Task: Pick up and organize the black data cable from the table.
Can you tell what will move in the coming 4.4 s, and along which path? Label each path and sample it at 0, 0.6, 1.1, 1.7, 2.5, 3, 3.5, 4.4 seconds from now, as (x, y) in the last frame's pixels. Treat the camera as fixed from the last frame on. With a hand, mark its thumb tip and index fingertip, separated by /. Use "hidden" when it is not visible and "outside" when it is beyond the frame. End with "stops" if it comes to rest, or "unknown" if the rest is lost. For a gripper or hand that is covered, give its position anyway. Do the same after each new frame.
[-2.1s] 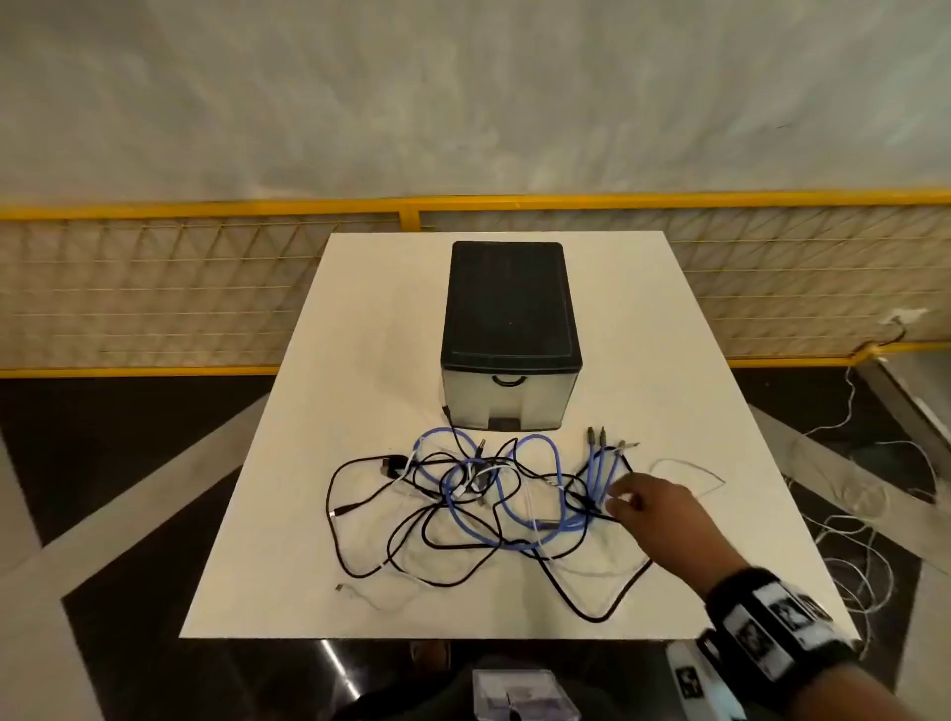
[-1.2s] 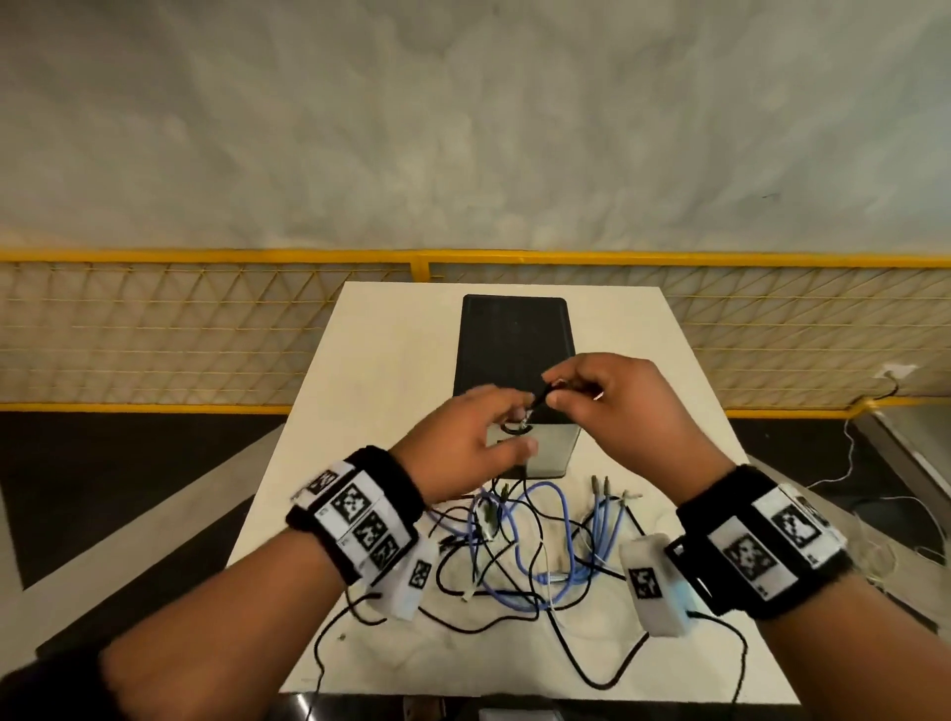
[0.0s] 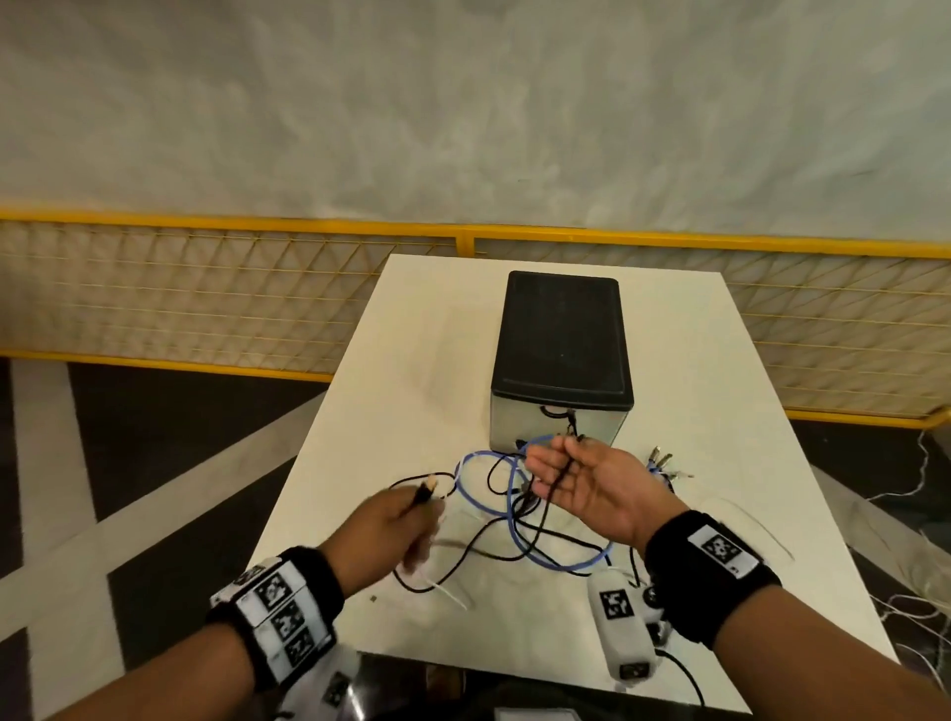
long black USB cable: (498, 523) (567, 520) (515, 552) (498, 535) (524, 509) (461, 419) (376, 368) (536, 508)
blue multi-head cable: (528, 513) (528, 513) (528, 513) (528, 513) (543, 532) (592, 478) (585, 479) (647, 441)
left hand: (442, 503)/(430, 535) (576, 480)/(572, 487) (495, 629)/(468, 624) (457, 602)/(420, 601) (555, 460)/(559, 472) (406, 412)/(403, 419) (271, 339)/(275, 345) (501, 595)/(469, 592)
right hand: (566, 443)/(547, 443) (561, 449)/(530, 443) (555, 473)/(534, 485) (576, 459)/(563, 463) (561, 483)/(568, 482) (671, 436)/(670, 442) (706, 458)/(698, 448) (592, 405)/(571, 412)

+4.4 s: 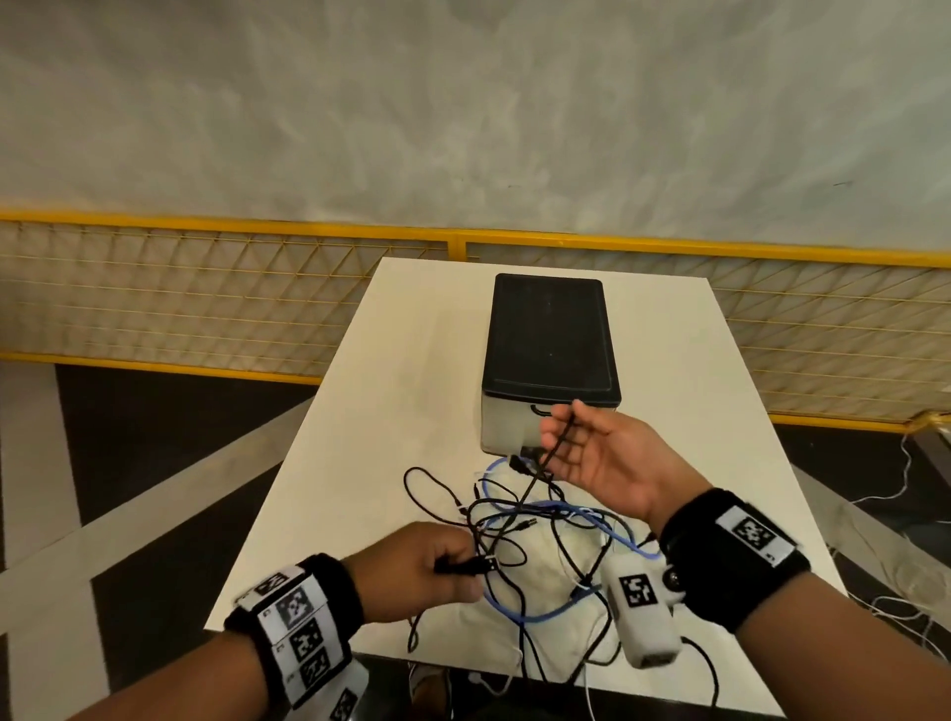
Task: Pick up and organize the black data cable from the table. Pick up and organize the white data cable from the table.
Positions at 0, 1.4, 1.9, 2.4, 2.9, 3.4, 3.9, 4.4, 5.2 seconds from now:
long black USB cable: (520, 505) (528, 537) (512, 548) (530, 544) (530, 569) (371, 610) (428, 584) (457, 572) (510, 501)
white USB cable: hidden hidden (495, 562) (495, 562) (495, 562) (495, 562) (495, 562) (523, 527) (554, 442)
left hand: (484, 591)/(452, 587) (556, 476)/(544, 482) (442, 663)/(429, 651) (583, 471)/(561, 476) (521, 609)/(507, 606) (426, 509)/(428, 525) (446, 446)/(474, 471) (472, 434)/(502, 457) (562, 369)/(583, 391)
right hand: (575, 405)/(555, 411) (549, 436)/(530, 442) (589, 446)/(572, 443) (567, 456)/(546, 451) (582, 435)/(568, 427) (547, 621)/(527, 620) (556, 565)/(532, 538) (558, 480)/(549, 478) (590, 345)/(573, 360)

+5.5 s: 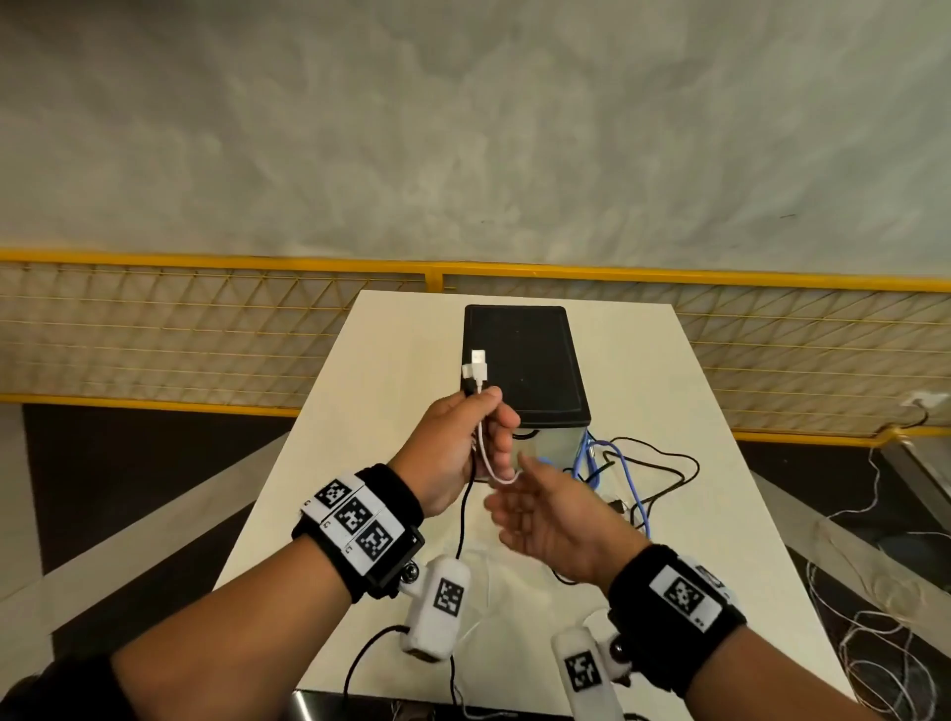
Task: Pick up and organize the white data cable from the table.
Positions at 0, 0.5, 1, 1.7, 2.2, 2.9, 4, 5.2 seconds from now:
long black USB cable: (462, 520) (337, 636) (493, 448) (427, 567) (398, 621) (440, 604) (399, 576) (472, 542)
white USB cable: (493, 473) (488, 511) (511, 521) (531, 579) (520, 556) (498, 575) (431, 569) (474, 495)
short black cable: hidden hidden hidden hidden hidden hidden (547, 513) (502, 451)
left hand: (494, 390)/(513, 424) (431, 543)/(421, 578) (525, 473)/(515, 467) (504, 484)/(493, 481) (493, 608)/(474, 586) (522, 538)/(517, 539) (409, 403)/(442, 475) (480, 391)/(517, 404)
right hand: (519, 453)/(492, 485) (550, 429)/(534, 430) (536, 451)/(486, 459) (534, 453)/(510, 460) (573, 449)/(558, 449) (524, 481)/(513, 485) (551, 473)/(549, 486) (516, 475)/(512, 467)

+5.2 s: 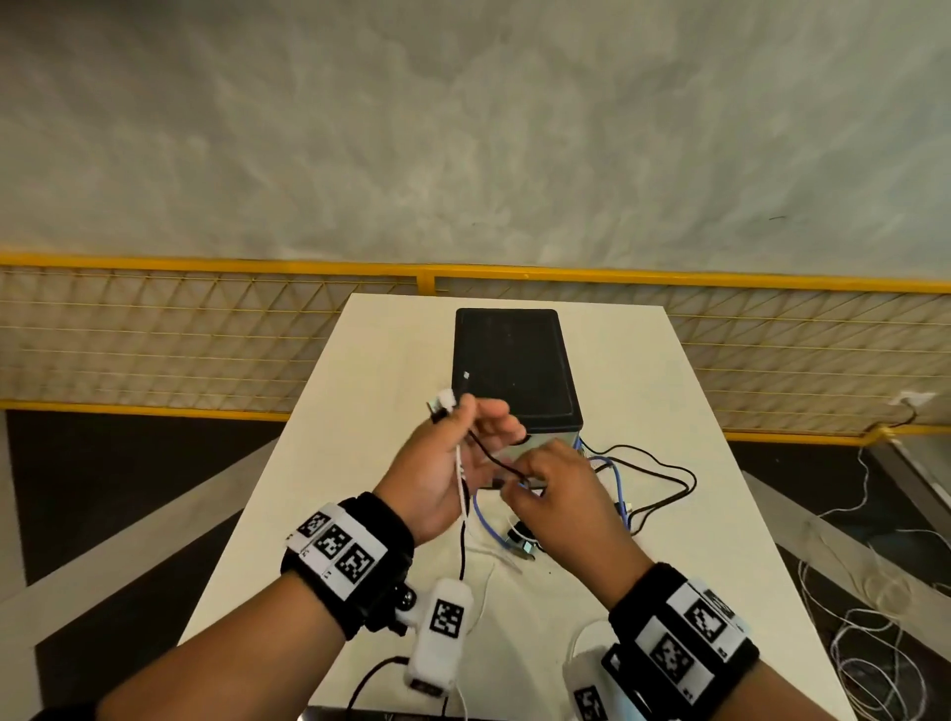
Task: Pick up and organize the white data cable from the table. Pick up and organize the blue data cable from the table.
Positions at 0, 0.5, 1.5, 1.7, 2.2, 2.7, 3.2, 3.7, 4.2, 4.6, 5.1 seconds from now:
long black USB cable: (462, 553) (426, 618) (366, 554) (349, 580) (366, 573) (451, 549) (445, 557) (306, 672) hidden hidden hidden
white USB cable: (464, 505) (451, 621) (384, 539) (408, 587) (377, 539) (475, 541) (482, 556) (434, 622) (451, 616) (463, 612) hidden
short black cable: (493, 458) (495, 528) (442, 564) (422, 571) (394, 534) (485, 505) (467, 545) (434, 562) (420, 547) (410, 536) hidden
blue multi-head cable: (594, 483) (594, 483) (594, 483) (594, 483) (555, 500) (557, 475) (567, 485) (505, 503) (506, 509) (493, 537) (475, 579)
left hand: (470, 398)/(507, 410) (480, 483)/(490, 518) (394, 403)/(415, 427) (401, 438)/(414, 463) (410, 428)/(428, 471) (503, 419)/(531, 436) (477, 415)/(493, 441) (388, 556)/(369, 578) (528, 499)/(524, 491) (397, 651)/(388, 642) (529, 489)/(531, 467)
right hand: (507, 482)/(503, 474) (521, 465)/(500, 472) (540, 699)/(500, 663) (535, 581)/(537, 581) (513, 556)/(519, 556) (528, 394)/(516, 390) (517, 489)/(510, 535) (592, 413)/(575, 410) (524, 449)/(493, 453) (589, 425)/(576, 414) (533, 441)/(511, 439)

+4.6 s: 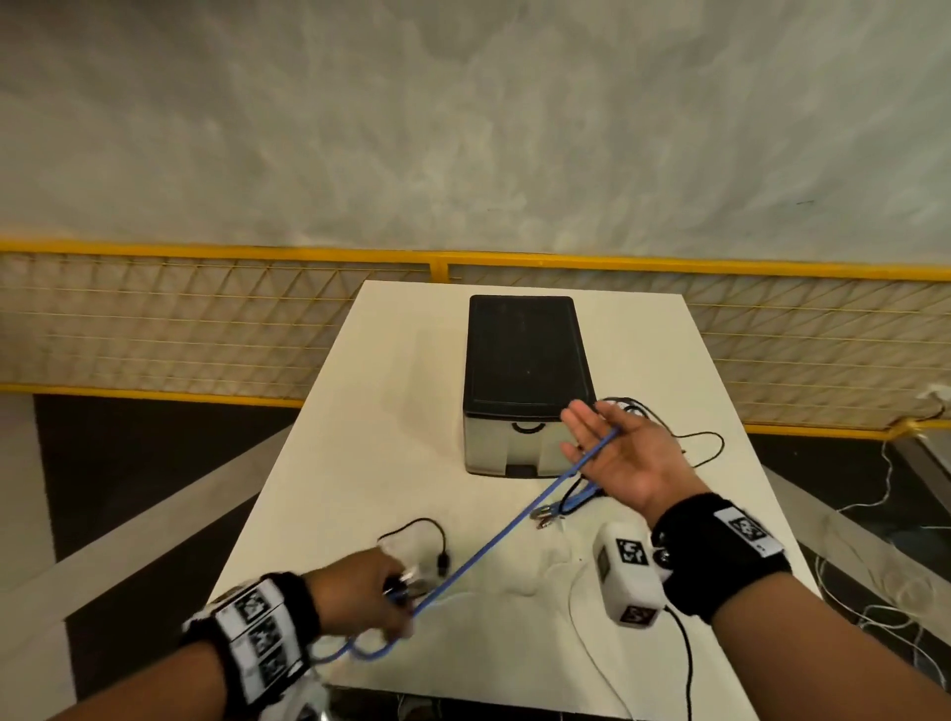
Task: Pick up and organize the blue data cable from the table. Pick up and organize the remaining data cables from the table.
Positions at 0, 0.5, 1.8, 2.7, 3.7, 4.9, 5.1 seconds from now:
long black USB cable: hidden hidden hidden (385, 540) (398, 551) (442, 551) (447, 579)
white USB cable: (475, 598) hidden hidden (411, 545) (449, 645) (520, 632) (524, 632)
short black cable: (423, 522) hidden hidden (441, 506) (435, 511) hidden hidden
blue multi-head cable: (513, 523) (506, 559) (513, 593) (500, 599) (483, 585) (504, 611) (506, 618)
thick black cable: (617, 409) (617, 409) (617, 409) (617, 409) (577, 490) (542, 506) (521, 498)
left hand: (410, 634)/(402, 625) (544, 477)/(546, 455) (547, 513)/(544, 497) (437, 388)/(420, 444) (455, 409)/(463, 451) (476, 392)/(463, 448) (494, 424)/(470, 477)
right hand: (606, 413)/(592, 403) (548, 429)/(526, 427) (540, 432)/(516, 443) (512, 669)/(506, 682) (551, 537)/(554, 512) (544, 521)/(539, 561) (554, 480)/(531, 511)

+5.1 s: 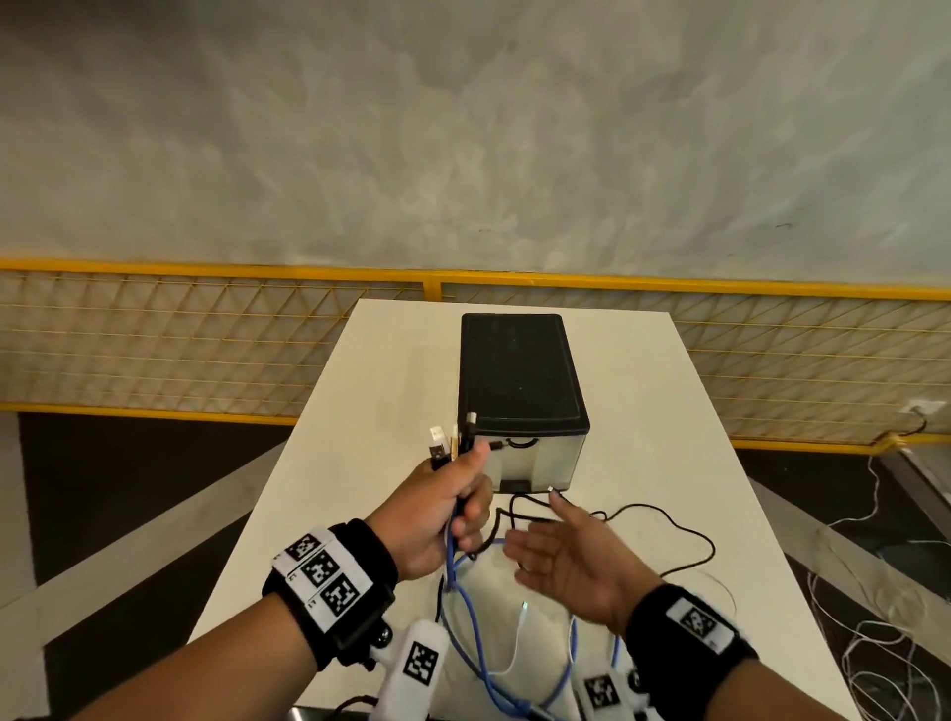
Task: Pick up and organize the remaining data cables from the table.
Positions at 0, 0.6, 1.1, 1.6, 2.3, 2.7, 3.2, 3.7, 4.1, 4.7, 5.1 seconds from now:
long black USB cable: (440, 595) (331, 616) hidden hidden hidden (358, 677) (365, 612) (376, 620) (381, 624) (456, 620) (456, 593)
white USB cable: (516, 647) (514, 645) (515, 642) (487, 625) hidden hidden (468, 624) (477, 626) (484, 628) (502, 649) (520, 659)
short black cable: hidden (392, 557) (418, 527) (408, 560) hidden hidden (430, 572) (436, 566) (438, 570) (459, 579) (475, 586)
blue multi-head cable: (498, 632) (480, 623) (515, 642) (507, 625) (505, 649) (513, 635) (491, 633) (502, 643) (486, 667) (467, 598) (465, 601)
thick black cable: (513, 513) (488, 540) (525, 501) (526, 529) (505, 597) (522, 554) (433, 688) (437, 680) (436, 673) (487, 635) (485, 638)
thin white cable: (664, 555) (664, 555) (664, 555) (664, 555) (664, 555) (664, 555) (664, 555) (664, 555) (667, 622) (587, 580) (517, 547)
left hand: (486, 440)/(462, 492) (397, 477)/(394, 504) (501, 596)/(497, 594) (430, 687)/(431, 679) (520, 521)/(520, 510) (467, 631)/(453, 606) (439, 499)/(426, 510) (444, 492)/(453, 518) (446, 489)/(452, 517) (497, 474)/(521, 515) (477, 450)/(498, 461)
right hand: (545, 496)/(523, 527) (573, 464)/(556, 467) (532, 446)/(514, 452) (554, 455)/(535, 459) (515, 470)/(467, 480) (597, 447)/(589, 442) (522, 682)/(513, 666) (632, 566)/(606, 548) (686, 606)/(672, 612) (551, 482)/(539, 483) (518, 546)/(503, 546)

